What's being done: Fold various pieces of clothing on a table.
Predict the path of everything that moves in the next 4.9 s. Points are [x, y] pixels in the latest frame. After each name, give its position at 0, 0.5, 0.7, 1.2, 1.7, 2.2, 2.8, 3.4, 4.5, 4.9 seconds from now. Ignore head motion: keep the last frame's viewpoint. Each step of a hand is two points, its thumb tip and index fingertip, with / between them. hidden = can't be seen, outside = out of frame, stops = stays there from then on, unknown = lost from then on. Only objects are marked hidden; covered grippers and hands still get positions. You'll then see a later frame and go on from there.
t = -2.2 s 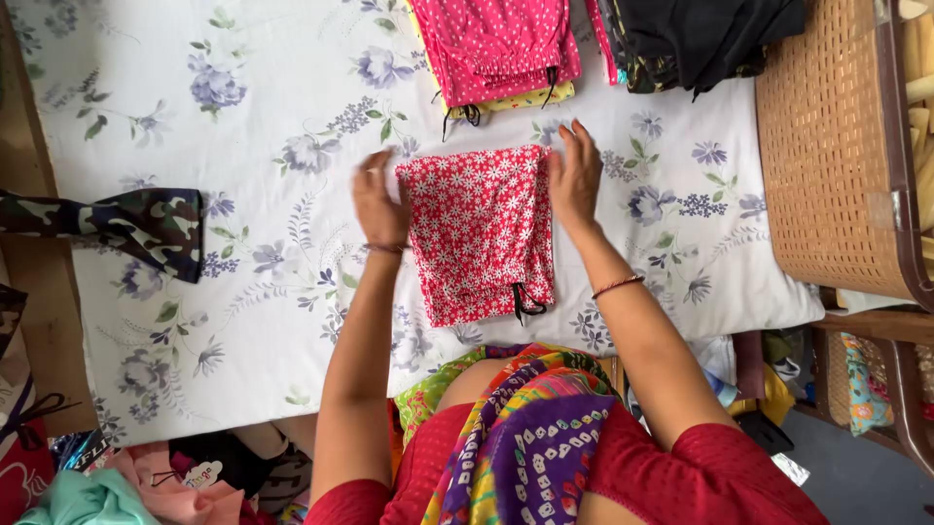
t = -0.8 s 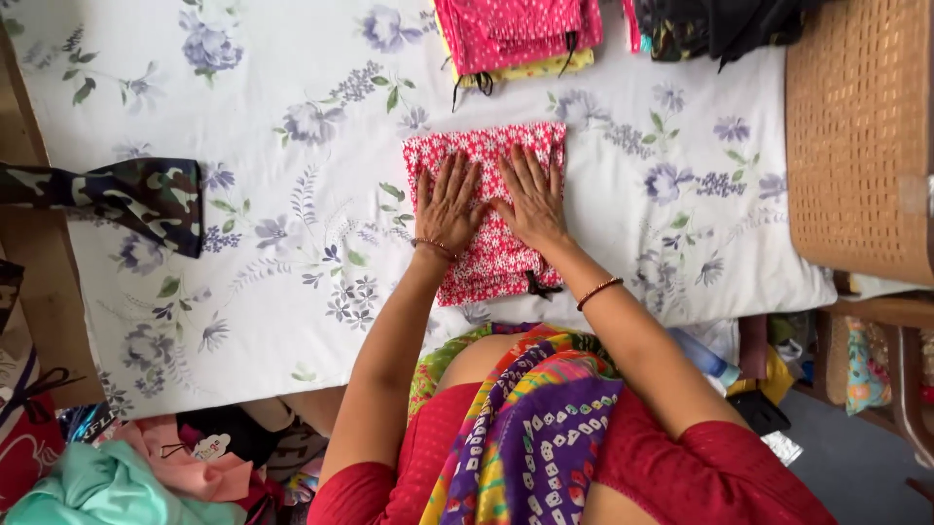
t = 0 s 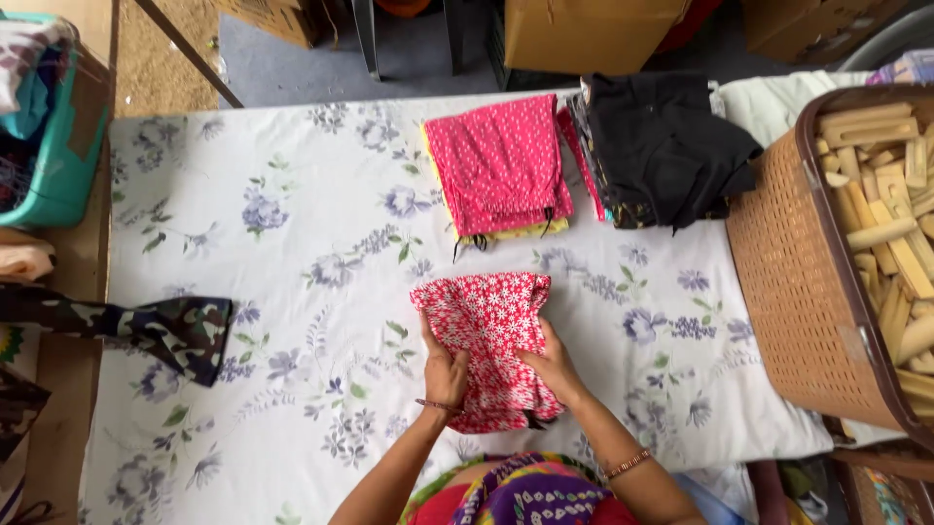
red floral shorts: [487, 350] [508, 168] [494, 153] [491, 185] stops
peach shirt with dark piping: hidden hidden hidden hidden outside outside [165, 309] [412, 323] [488, 401] [525, 457]
pale pink dotted shorts: hidden hidden hidden hidden [59, 136] [59, 136] [144, 379] [205, 332] [121, 390] [121, 390]
left hand: [460, 351]/[421, 316] [469, 185]/[452, 138] [467, 175]/[426, 143] [476, 194]/[440, 165] [273, 321]/[232, 298] outside [399, 421]/[394, 354] [266, 343]/[239, 315] [469, 358]/[459, 349] [564, 426]/[575, 380]
right hand: [514, 350]/[531, 314] [553, 168]/[562, 138] [533, 168]/[561, 142] [552, 190]/[565, 174] [607, 322]/[632, 304] [552, 323]/[575, 303] [480, 369]/[523, 330] [450, 414]/[447, 384] [526, 406]/[522, 387] [582, 420]/[586, 403]

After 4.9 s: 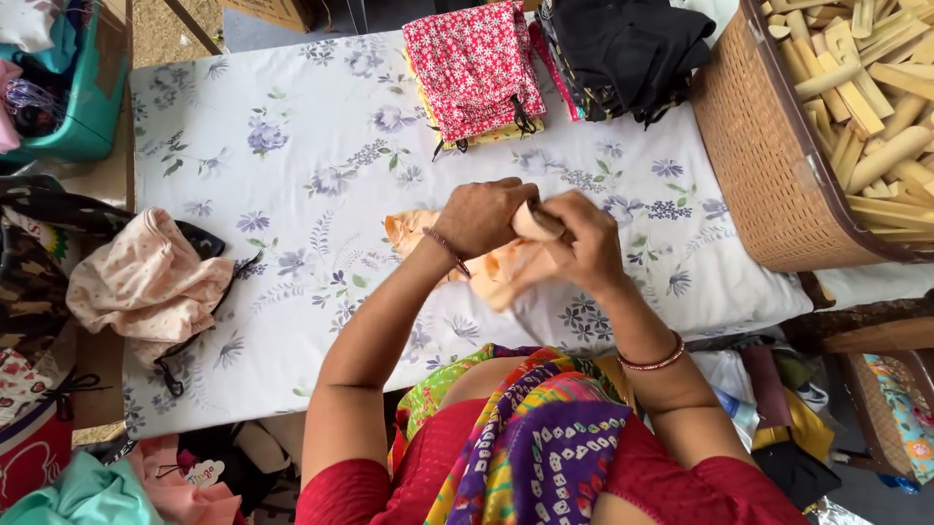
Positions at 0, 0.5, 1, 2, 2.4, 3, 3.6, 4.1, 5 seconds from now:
peach shirt with dark piping: [496, 262] [541, 171] [516, 211] [494, 187] [444, 258] [464, 281] [445, 238] [437, 242] [438, 223]
left hand: [532, 237]/[538, 191] [555, 212]/[539, 177] [385, 117]/[362, 119] [418, 252]/[410, 250] [285, 314]/[298, 315] [410, 239]/[382, 211] [323, 177]/[316, 170] [272, 303]/[241, 314] [327, 241]/[286, 228]
right hand: [544, 221]/[547, 203] [487, 226]/[501, 190] [621, 149]/[616, 130] [582, 225]/[617, 182] [591, 309]/[586, 297] [588, 231]/[585, 220] [566, 135]/[567, 132] [589, 244]/[608, 241] [605, 188]/[611, 186]

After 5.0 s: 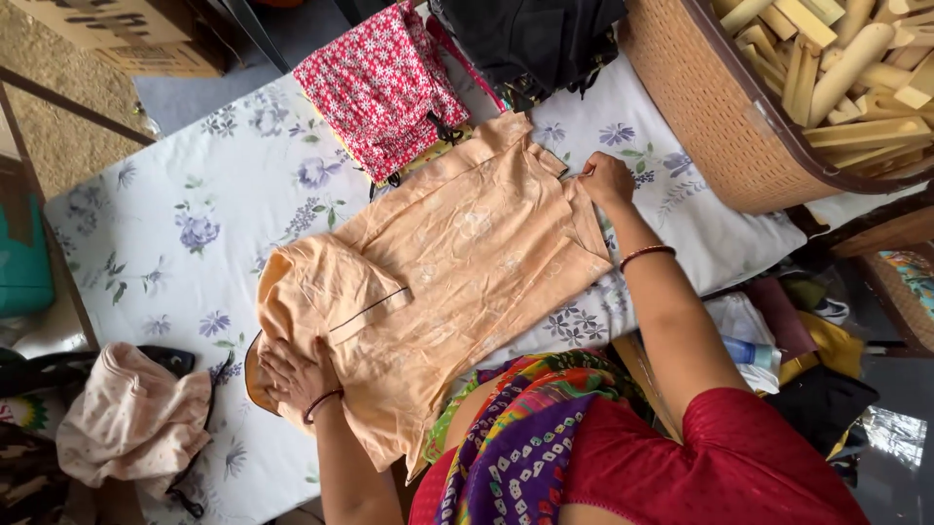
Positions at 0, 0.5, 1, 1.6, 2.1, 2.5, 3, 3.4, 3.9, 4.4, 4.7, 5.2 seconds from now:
peach shirt with dark piping: [423, 277] [423, 281] [426, 282] [429, 292] [438, 296] [447, 293] [450, 292] [447, 300] [441, 297] stops
left hand: [320, 337]/[275, 338] [327, 338]/[285, 339] [331, 341]/[288, 342] [320, 357]/[285, 357] [310, 428]/[303, 440] [376, 413]/[335, 436] [350, 412]/[319, 426] [337, 409]/[323, 426] [335, 409]/[322, 426] [335, 414]/[322, 431] [336, 414]/[321, 429] [332, 421]/[319, 435]
right hand: [581, 178]/[587, 173] [531, 242]/[541, 232] [572, 174]/[577, 166] [594, 202]/[616, 197] [676, 290]/[677, 282] [653, 312]/[657, 295] [609, 185]/[620, 169] [609, 178]/[614, 167] [569, 168]/[580, 163] [556, 161]/[571, 160] [574, 135]/[581, 129] [613, 184]/[624, 188]

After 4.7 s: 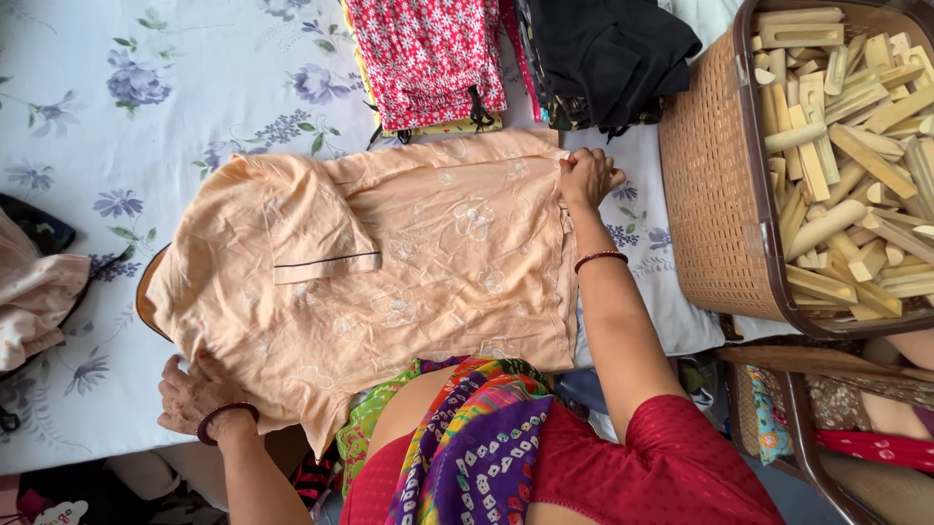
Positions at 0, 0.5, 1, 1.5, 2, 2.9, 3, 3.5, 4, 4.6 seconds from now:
peach shirt with dark piping: [372, 274] [368, 270] [375, 269] [388, 271] [399, 268] [398, 267] [402, 269] [401, 281] [375, 267] [369, 251]
left hand: [201, 350]/[174, 361] [193, 356]/[168, 367] [199, 366]/[168, 374] [290, 416]/[274, 419] [322, 421]/[312, 414] [335, 435]/[336, 434] [342, 441]/[344, 429] [309, 445]/[318, 432] [218, 313]/[237, 310] [215, 393]/[209, 390]
right hand: [563, 164]/[571, 162] [577, 225]/[584, 232] [570, 300]/[596, 289] [585, 337]/[596, 342] [583, 335]/[596, 340] [589, 346]/[596, 353] [585, 351]/[589, 356] [611, 362]/[623, 359] [581, 264]/[576, 258] [561, 295]/[585, 288]

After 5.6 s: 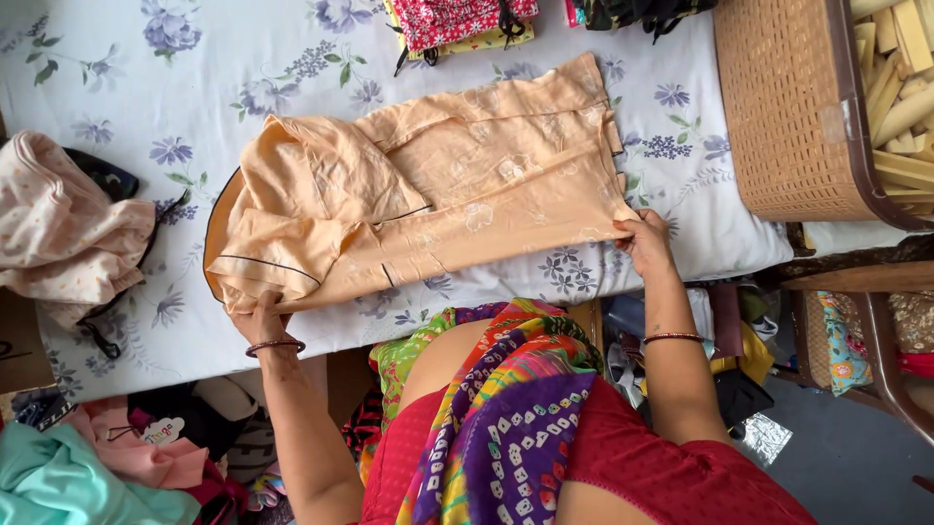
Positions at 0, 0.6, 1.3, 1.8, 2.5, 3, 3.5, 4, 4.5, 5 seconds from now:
peach shirt with dark piping: [420, 190] [408, 194] [406, 198] [402, 194] [418, 206] [417, 189] [420, 184] [407, 183] [419, 167] [421, 169]
left hand: [274, 288]/[236, 272] [343, 254]/[314, 235] [336, 262]/[318, 248] [252, 277]/[241, 264] [352, 212]/[311, 196] [233, 75]/[248, 78] [282, 94]/[246, 83] [240, 108]/[196, 100] [236, 141]/[235, 138] [217, 145]/[214, 149]
right hand: [617, 221]/[626, 213] [521, 203]/[531, 159] [397, 240]/[389, 245] [371, 259]/[360, 241] [447, 180]/[449, 147] [547, 103]/[561, 69] [556, 94]/[575, 84] [521, 89]/[551, 52] [504, 111]/[525, 81] [508, 110]/[531, 80]

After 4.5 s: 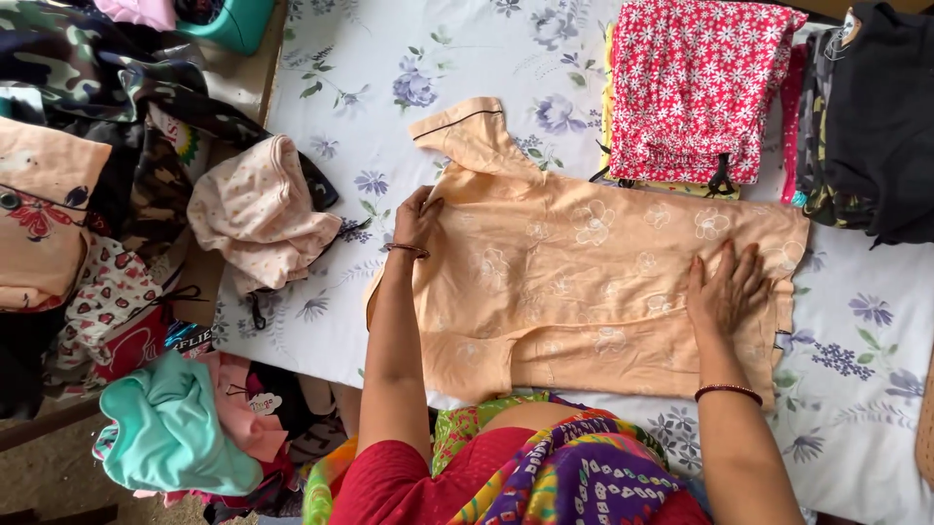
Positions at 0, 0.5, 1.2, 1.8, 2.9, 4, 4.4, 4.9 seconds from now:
peach shirt with dark piping: [584, 277] [584, 277] [577, 278] [584, 285] [551, 321] [569, 320] [560, 302] [561, 307]
left hand: [442, 199]/[441, 194] [424, 194]/[420, 193] [388, 220]/[380, 211] [440, 195]/[424, 171] [507, 260]/[498, 238] [462, 262]/[440, 226] [479, 271]/[450, 230] [482, 271]/[476, 271]
right hand: [694, 259]/[731, 240] [699, 260]/[737, 242] [698, 259]/[737, 240] [726, 256]/[753, 247] [681, 307]/[687, 296] [501, 281]/[509, 257] [483, 357]/[461, 337] [509, 251]/[512, 237]

